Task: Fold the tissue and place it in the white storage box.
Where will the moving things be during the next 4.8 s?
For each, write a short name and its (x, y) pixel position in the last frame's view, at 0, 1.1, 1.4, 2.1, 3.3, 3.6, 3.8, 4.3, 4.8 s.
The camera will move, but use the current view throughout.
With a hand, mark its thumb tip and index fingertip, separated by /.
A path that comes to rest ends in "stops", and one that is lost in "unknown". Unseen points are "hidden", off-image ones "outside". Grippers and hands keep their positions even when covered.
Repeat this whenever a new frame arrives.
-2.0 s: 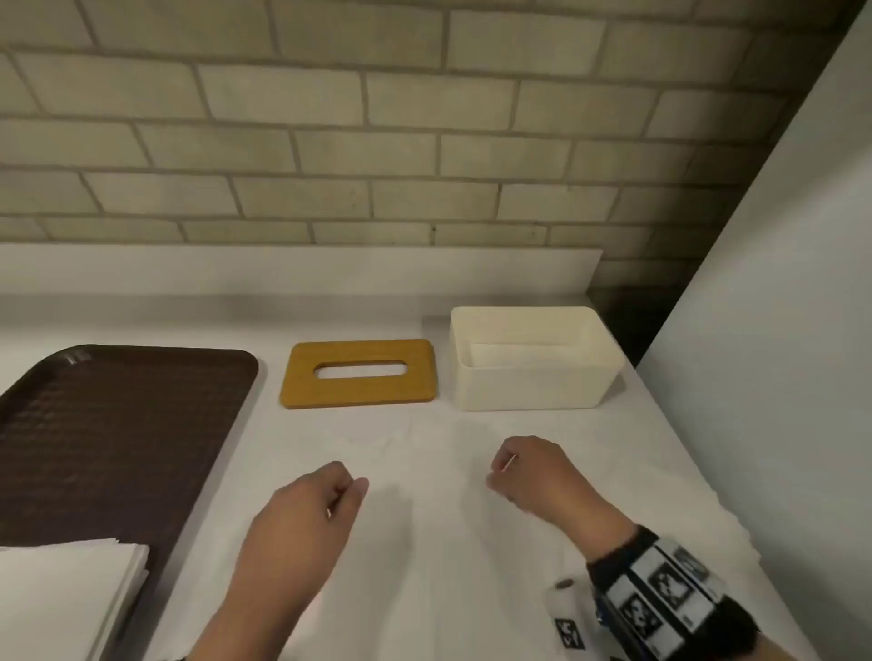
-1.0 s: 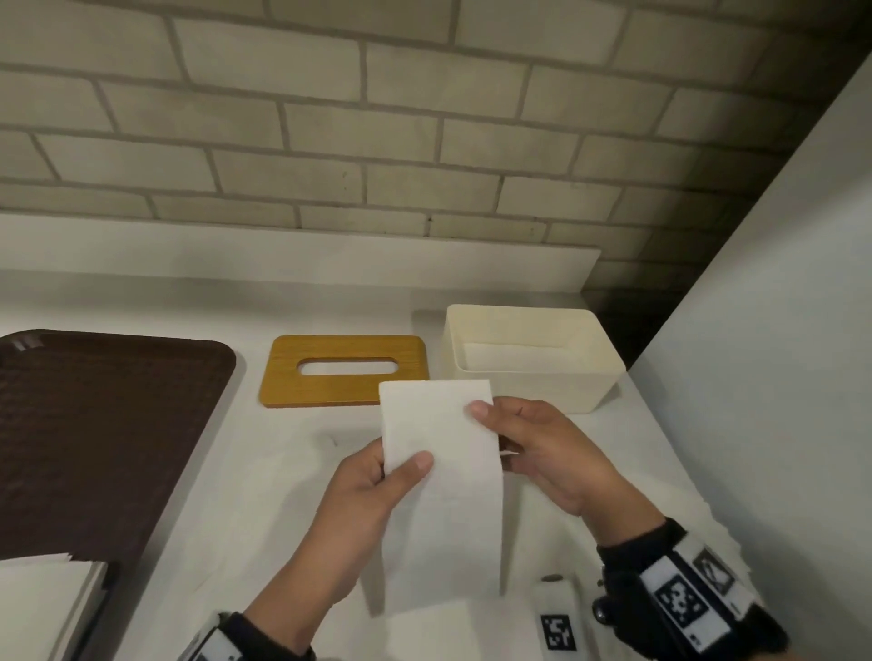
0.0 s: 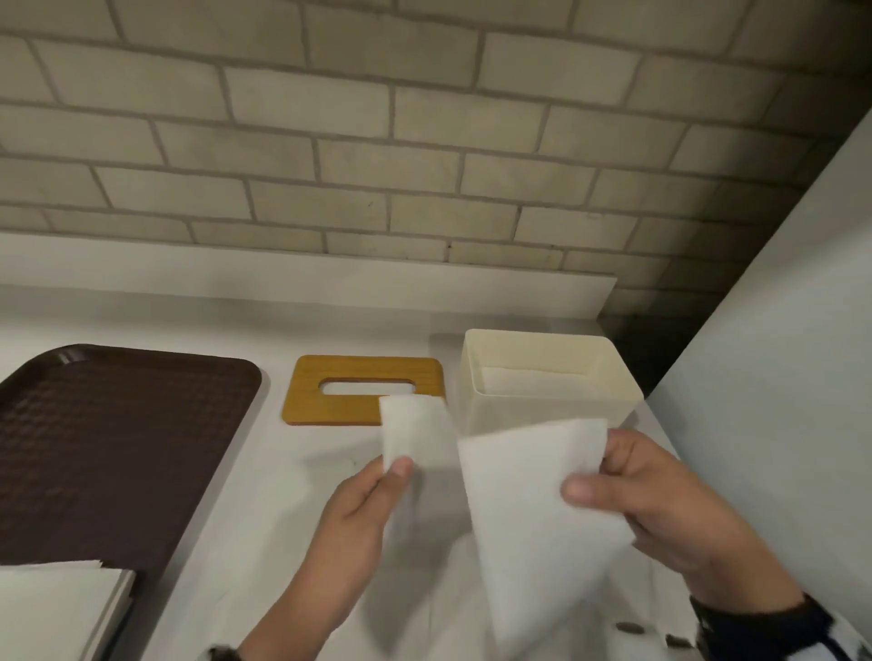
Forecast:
white folded tissues: (420, 470) (491, 505) (488, 483) (281, 499) (331, 526) (343, 526) (376, 516) (452, 515) (332, 494)
left hand: (412, 454)/(447, 458) (456, 440)/(512, 457) (471, 455)/(500, 449) (227, 462)/(276, 450) (308, 474)/(343, 435) (327, 473)/(346, 434) (338, 465)/(361, 442) (398, 434)/(449, 449) (307, 455)/(335, 440)
right hand: (565, 495)/(518, 459) (515, 456)/(504, 427) (530, 426)/(535, 398) (486, 475)/(491, 472) (504, 532)/(495, 483) (539, 571)/(521, 533) (518, 482)/(544, 502) (470, 441)/(487, 454) (466, 443)/(475, 451)

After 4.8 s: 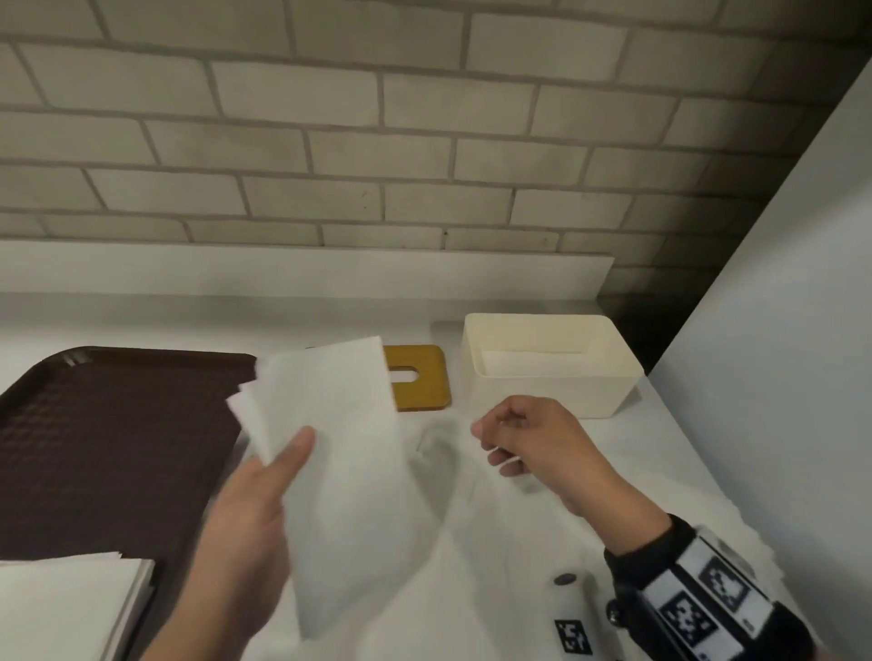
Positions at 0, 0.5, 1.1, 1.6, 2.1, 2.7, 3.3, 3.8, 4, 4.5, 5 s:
white folded tissues: (341, 477) (290, 503) (296, 462) (447, 444) (473, 392) (474, 410) (546, 345) (543, 360) (535, 371) (550, 357) (550, 357)
left hand: (314, 437)/(341, 425) (258, 460)/(293, 439) (268, 431)/(301, 426) (388, 383)/(442, 396) (460, 392)/(444, 365) (465, 373)/(461, 368) (492, 337)/(491, 309) (523, 354)/(525, 340) (504, 366)/(504, 359) (513, 377)/(515, 356) (490, 444)/(472, 402)
right hand: (469, 423)/(479, 431) (410, 518)/(446, 463) (469, 454)/(444, 430) (463, 383)/(464, 378) (475, 397)/(470, 373) (455, 446)/(469, 398) (600, 326)/(602, 304) (556, 368)/(532, 342) (561, 370)/(537, 357) (596, 443)/(606, 437) (555, 471)/(565, 469)

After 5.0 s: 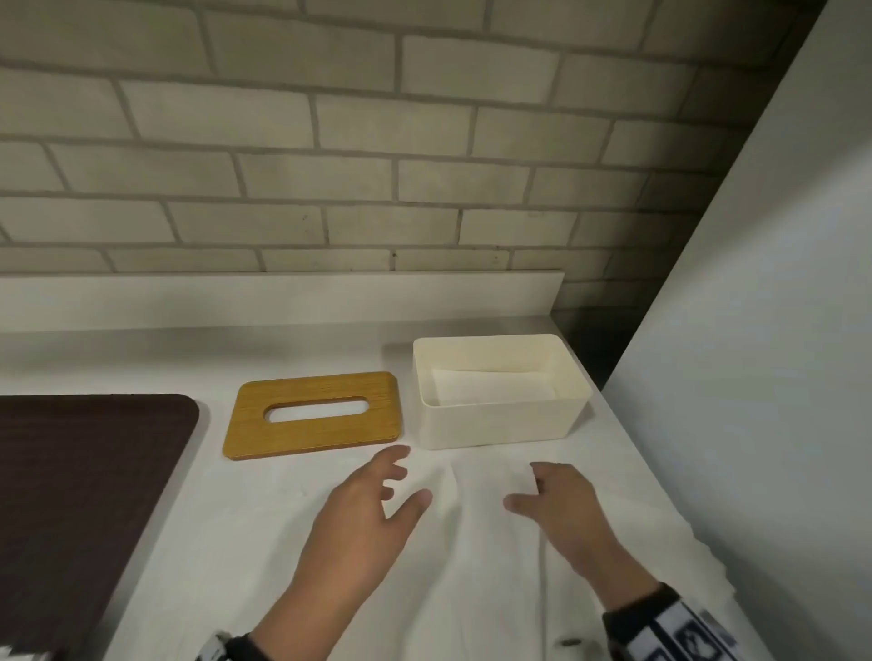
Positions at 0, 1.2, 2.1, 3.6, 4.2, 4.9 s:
white folded tissues: (496, 552) (261, 506) (344, 517) (441, 424) (465, 416) (501, 349)
left hand: (434, 486)/(415, 440) (254, 480)/(275, 471) (328, 468)/(350, 474) (439, 411)/(417, 386) (458, 421)/(444, 392) (435, 374)/(427, 327)
right hand: (508, 504)/(518, 501) (422, 555)/(428, 527) (389, 433)/(399, 450) (466, 422)/(456, 400) (471, 435)/(471, 412) (552, 346)/(554, 318)

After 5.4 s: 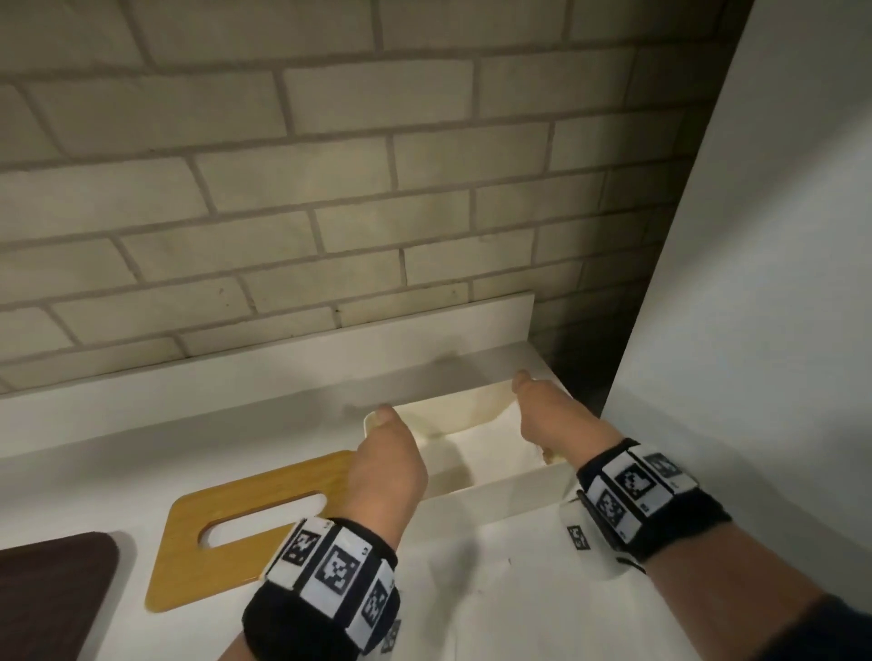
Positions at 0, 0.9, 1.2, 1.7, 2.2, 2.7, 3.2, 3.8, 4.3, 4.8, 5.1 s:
white folded tissues: (477, 452) (461, 526) (461, 526) (461, 526) (461, 526) (461, 526) (461, 526) (461, 526) (461, 526) (461, 526) hidden
white folded tissues: hidden hidden outside outside (450, 533) outside (400, 607) (413, 569) (397, 586) (374, 540) (437, 470)
left hand: (397, 453)/(383, 418) (421, 491)/(428, 451) outside/(379, 610) outside outside/(372, 651) (371, 647)/outside (359, 605)/(337, 539) (379, 574)/(363, 539) (406, 566)/(352, 512) (342, 526)/(345, 501) (358, 461)/(306, 428)
right hand: (533, 418)/(518, 376) (541, 531)/(521, 505) outside outside/(497, 642) (485, 509)/(476, 501) (426, 644)/(422, 629) (445, 530)/(434, 528) (435, 554)/(443, 493) (425, 555)/(413, 522) (432, 637)/(428, 565) (550, 430)/(544, 415)

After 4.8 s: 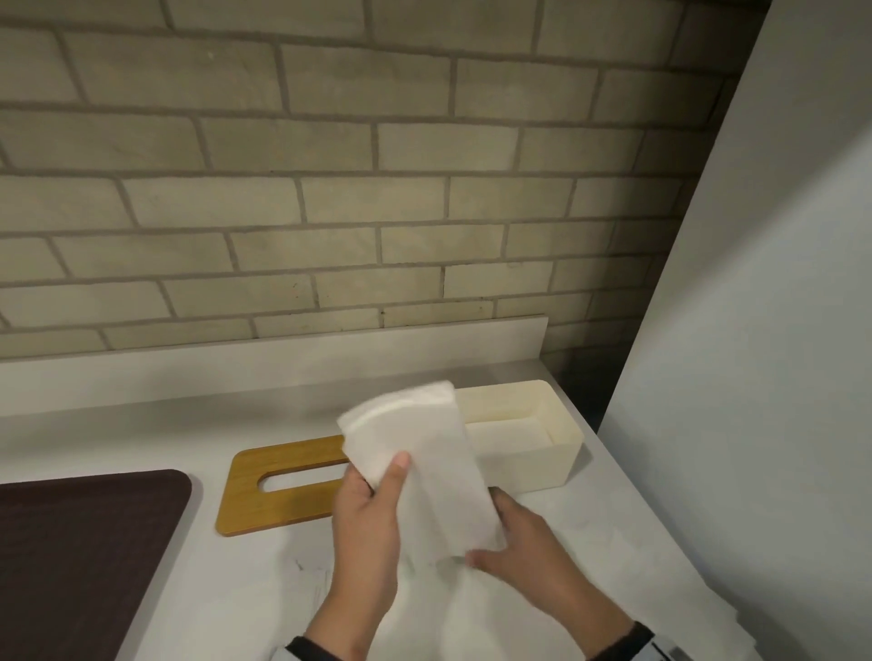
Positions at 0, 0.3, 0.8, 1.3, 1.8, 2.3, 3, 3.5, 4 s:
white folded tissues: (425, 470) (472, 429) (497, 432) (475, 445) (496, 440) (501, 437) (479, 444) (486, 438) (485, 439)
left hand: (406, 453)/(409, 436) (414, 414)/(377, 385) (433, 432)/(428, 402) (450, 439)/(446, 434) (450, 433)/(444, 435) (446, 427)/(448, 421) (447, 437)/(445, 429) (462, 430)/(455, 418) (401, 544)/(408, 513)
right hand: (460, 556)/(460, 501) (561, 411)/(556, 400) (540, 405)/(532, 399) (501, 452)/(476, 436) (520, 428)/(522, 418) (535, 414)/(538, 394) (516, 446)/(490, 431) (505, 430)/(500, 416) (521, 616)/(479, 557)

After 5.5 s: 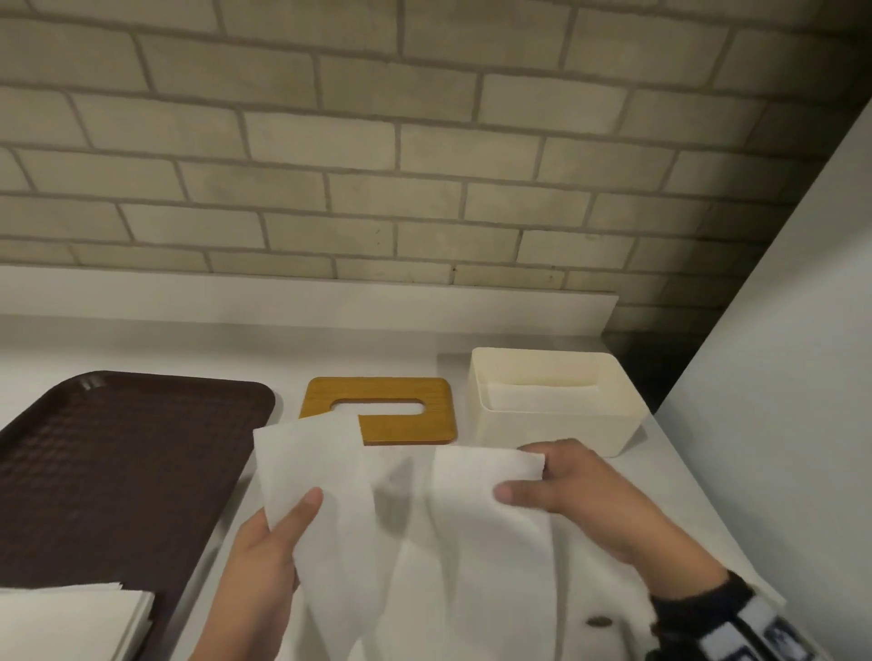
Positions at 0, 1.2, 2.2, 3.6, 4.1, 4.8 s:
white folded tissues: (327, 525) (383, 510) (532, 490) (509, 424) (511, 443) (542, 392)
left hand: (327, 487)/(342, 482) (383, 469)/(395, 461) (485, 434)/(498, 443) (540, 417)/(537, 400) (505, 427)/(500, 406) (481, 367)/(465, 347)
right hand: (494, 494)/(489, 483) (607, 578)/(566, 558) (615, 396)/(586, 373) (555, 407)/(547, 398) (544, 430)/(542, 406) (607, 385)/(628, 362)

